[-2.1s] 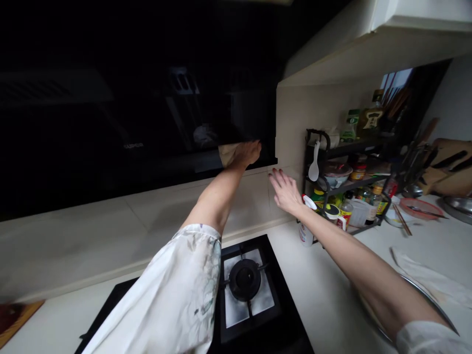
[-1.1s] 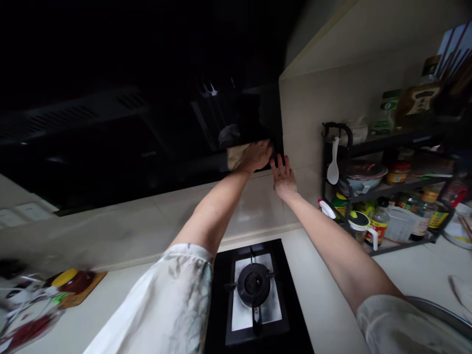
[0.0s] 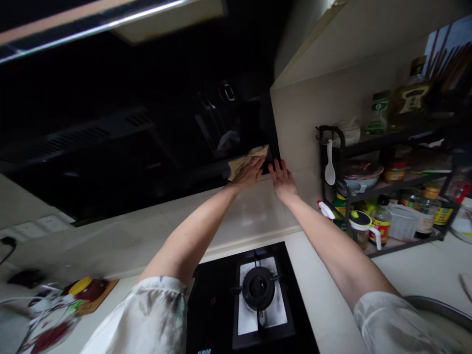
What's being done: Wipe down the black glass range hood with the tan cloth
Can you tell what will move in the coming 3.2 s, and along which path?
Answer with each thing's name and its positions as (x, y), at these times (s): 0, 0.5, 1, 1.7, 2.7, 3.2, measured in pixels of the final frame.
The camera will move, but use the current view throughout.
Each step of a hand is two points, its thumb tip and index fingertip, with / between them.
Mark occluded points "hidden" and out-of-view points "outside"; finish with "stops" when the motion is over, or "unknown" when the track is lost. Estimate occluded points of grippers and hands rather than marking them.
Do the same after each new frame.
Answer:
tan cloth: (246, 160) (244, 156) (245, 156) (246, 156) (229, 164) (220, 169)
left hand: (259, 169)/(266, 158) (261, 157)/(267, 149) unknown
right hand: (277, 179)/(268, 165) (277, 179)/(268, 165) (280, 178)/(271, 164) (280, 179)/(272, 163) (284, 181)/(276, 163) (283, 181)/(277, 162)

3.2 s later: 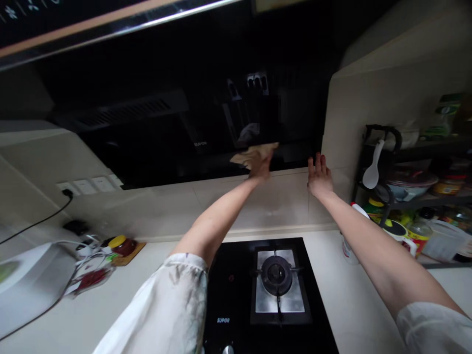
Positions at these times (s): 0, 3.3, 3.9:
tan cloth: (252, 156) (263, 148) (274, 146)
left hand: (266, 167)/(271, 153) (290, 136)/(280, 136) (299, 139)/(298, 134)

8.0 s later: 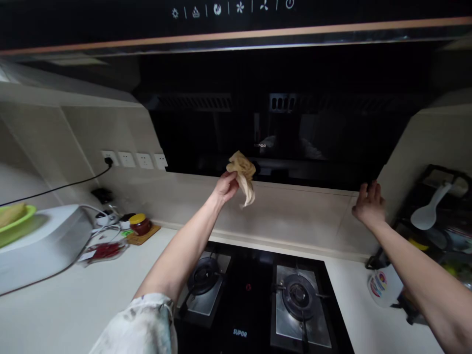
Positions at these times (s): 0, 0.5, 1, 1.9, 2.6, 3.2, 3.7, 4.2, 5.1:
tan cloth: (243, 174) (248, 213) (253, 230) (275, 120) (269, 122) (298, 172) (352, 169) (299, 164) (345, 169)
left hand: (240, 169)/(238, 170) (251, 196)/(249, 200) (261, 202)/(253, 204) (247, 197)/(249, 176) (247, 200)/(249, 176) (247, 196)/(250, 174) (242, 175)/(241, 159) stops
right hand: (357, 205)/(364, 185) (358, 205)/(362, 183) (297, 205)/(299, 186) (272, 120)/(268, 108) (266, 120)/(263, 109) (298, 181)/(292, 172) (324, 171)/(331, 162) (274, 152)/(283, 153) (324, 153)/(330, 149)

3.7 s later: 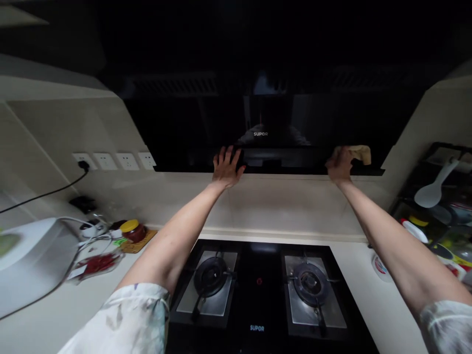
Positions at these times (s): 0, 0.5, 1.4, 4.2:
tan cloth: (357, 153) (301, 152) (349, 154) (320, 154)
left hand: (242, 168)/(239, 152) (238, 171)/(235, 153) (239, 171)/(236, 154) (201, 175)/(191, 160)
right hand: (329, 158)/(334, 148) (274, 141)/(283, 142) (326, 139)/(332, 133) (310, 160)/(312, 150)

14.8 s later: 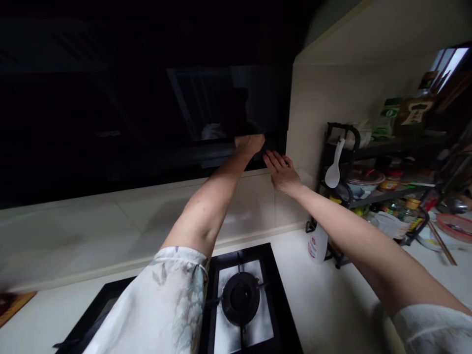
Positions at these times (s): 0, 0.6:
left hand: (262, 134)/(262, 137) (240, 155)/(252, 140)

